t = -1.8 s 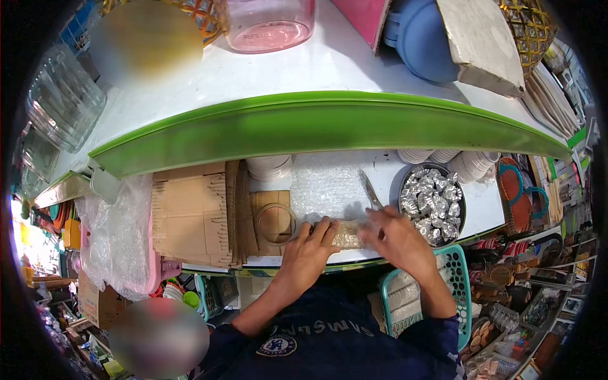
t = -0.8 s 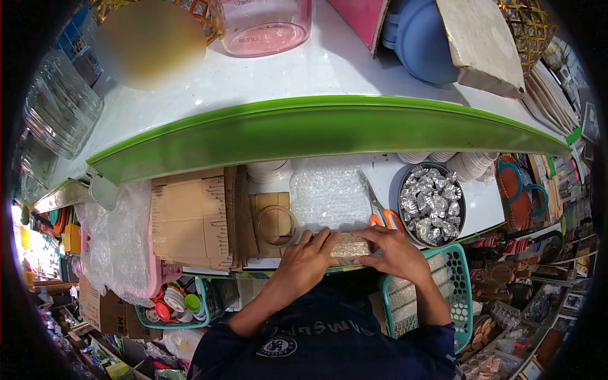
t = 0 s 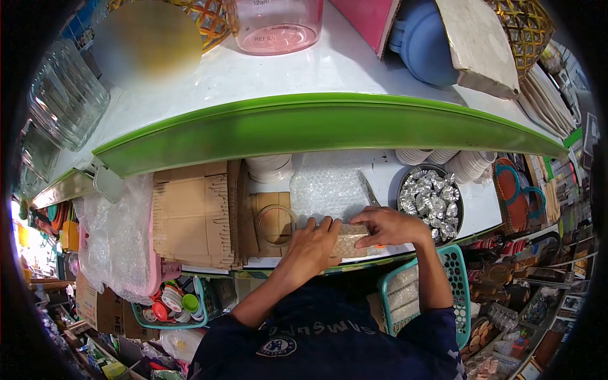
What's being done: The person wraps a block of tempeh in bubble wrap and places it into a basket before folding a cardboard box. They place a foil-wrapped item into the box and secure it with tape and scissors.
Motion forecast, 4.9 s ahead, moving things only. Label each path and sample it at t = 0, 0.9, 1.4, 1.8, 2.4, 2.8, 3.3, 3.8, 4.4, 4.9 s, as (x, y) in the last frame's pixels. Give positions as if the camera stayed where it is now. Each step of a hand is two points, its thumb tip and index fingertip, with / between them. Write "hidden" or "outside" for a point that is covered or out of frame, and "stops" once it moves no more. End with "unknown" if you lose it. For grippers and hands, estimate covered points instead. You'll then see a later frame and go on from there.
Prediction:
tan tempeh block: (349, 239) (351, 235) (350, 233) (351, 233) (345, 233) (345, 246) (345, 241) (349, 236) (350, 231) (346, 225)
left hand: (338, 259)/(337, 225) (338, 254)/(327, 223) (339, 251)/(334, 220) (339, 252)/(332, 222) (341, 251)/(335, 220) (342, 260)/(333, 231) (338, 257)/(332, 231) (343, 257)/(343, 232) (339, 247)/(340, 218) (344, 238)/(339, 206)
right hand: (355, 248)/(352, 221) (356, 239)/(356, 223) (341, 207)/(339, 192) (337, 205)/(337, 192) (350, 251)/(345, 217) (355, 261)/(354, 234) (355, 258)/(353, 228) (353, 251)/(351, 221) (353, 238)/(354, 216) (352, 236)/(358, 213)

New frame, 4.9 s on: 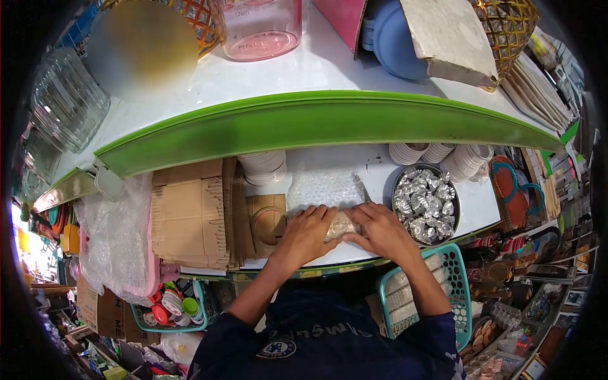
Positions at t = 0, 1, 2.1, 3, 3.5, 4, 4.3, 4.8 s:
tan tempeh block: (340, 225) (340, 231) (340, 238) (342, 246) (342, 242) (340, 238) stops
bubble wrap sheet: (327, 195) (328, 193) (329, 203) stops
left hand: (338, 239)/(333, 207) (338, 252)/(347, 201) (333, 264)/(333, 235) (329, 265)/(326, 237) (326, 261)/(330, 231) (328, 256)/(329, 225) stops
right hand: (347, 236)/(352, 213) (349, 244)/(348, 215) (350, 255)/(350, 227) (353, 264)/(356, 238) (353, 255)/(354, 231) (354, 244)/(355, 224) (354, 236)/(354, 221) (349, 221)/(349, 209)

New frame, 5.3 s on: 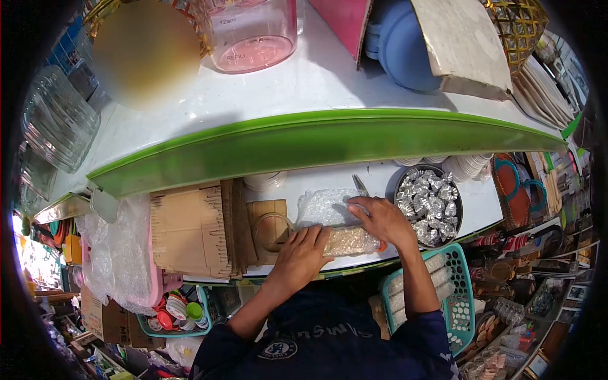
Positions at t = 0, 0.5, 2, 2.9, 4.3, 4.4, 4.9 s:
bubble wrap sheet: (331, 215) (333, 214) (334, 229) (335, 227) (340, 242) (339, 242) (333, 238)
left hand: (332, 258)/(327, 228) (331, 259)/(327, 228) (333, 273)/(329, 241) (332, 258)/(325, 227) (331, 265)/(327, 235) (331, 265)/(327, 235) (331, 269)/(337, 251)
right hand: (350, 207)/(353, 204) (349, 258)/(339, 229) (353, 262)/(351, 239) (356, 254)/(357, 226) (357, 267)/(359, 236) (357, 266)/(359, 235) (355, 260)/(360, 233)

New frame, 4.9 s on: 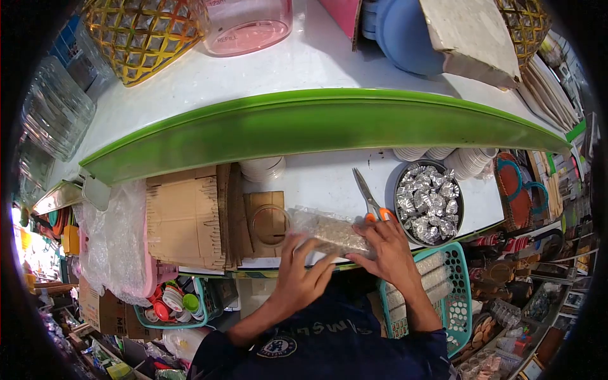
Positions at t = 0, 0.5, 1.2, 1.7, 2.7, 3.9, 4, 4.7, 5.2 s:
tan tempeh block: (338, 236) (335, 235) (332, 273) (338, 261) (339, 294) (389, 335) (395, 336) (425, 350) (432, 328)
bubble wrap sheet: (331, 232) (328, 229) (332, 272) (336, 256) (340, 290) (390, 333) (396, 334) (425, 350) (432, 328)
left hand: (327, 264)/(334, 246) (323, 260)/(319, 238) (332, 291)/(324, 243) (337, 283)/(335, 241) (333, 303)/(352, 270) (416, 320)/(413, 316) (422, 318)/(418, 318) (447, 342)/(450, 342) (455, 313)/(448, 317)
right hand: (353, 256)/(358, 228) (346, 256)/(362, 233) (349, 270)/(360, 248) (340, 291)/(354, 262) (332, 320)/(342, 296) (379, 348)/(391, 336) (382, 350)/(394, 339) (414, 355)/(420, 345) (433, 334)/(428, 329)

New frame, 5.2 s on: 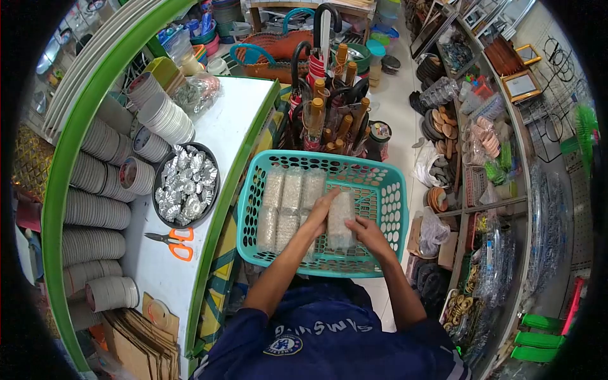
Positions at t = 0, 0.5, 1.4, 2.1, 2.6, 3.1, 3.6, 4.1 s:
tan tempeh block: (340, 219) (339, 199) (332, 195) (331, 196) (330, 196) stops
bubble wrap sheet: (340, 219) (339, 199) (332, 195) (331, 196) (330, 196) stops
left hand: (336, 187)/(344, 192) (337, 180)/(343, 184) (311, 211)/(313, 195) (311, 216)/(316, 200) (312, 217)/(316, 199) (312, 211)/(315, 196) (318, 214)/(323, 194) (324, 218)/(322, 196)
right hand: (346, 223)/(343, 222) (344, 192)/(342, 199) (334, 197)/(336, 199) (332, 200)/(336, 201) (331, 200)/(333, 196) (328, 200)/(331, 199) (323, 201)/(328, 193) (330, 193)/(335, 188)

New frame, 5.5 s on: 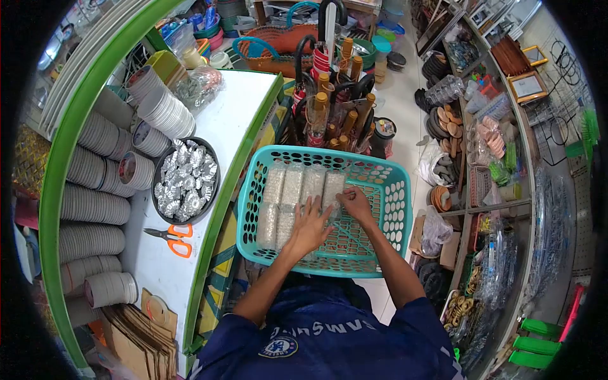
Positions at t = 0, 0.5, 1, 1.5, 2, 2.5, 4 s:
small flat cardboard box: (159, 312) (159, 312) (159, 312) (159, 312) (159, 312) (153, 308) (161, 275)
left hand: (331, 228)/(330, 206) (309, 228)/(311, 214) (253, 252)/(256, 243) (189, 309)/(189, 301) (168, 325)/(158, 318) (163, 320)/(157, 316) (163, 297)/(158, 292)
right hand: (335, 195)/(344, 193) (339, 197)/(344, 201) (315, 203)/(319, 206) (202, 270)/(207, 270) (172, 312)/(167, 303) (167, 308)/(167, 299) (161, 272)/(155, 247)

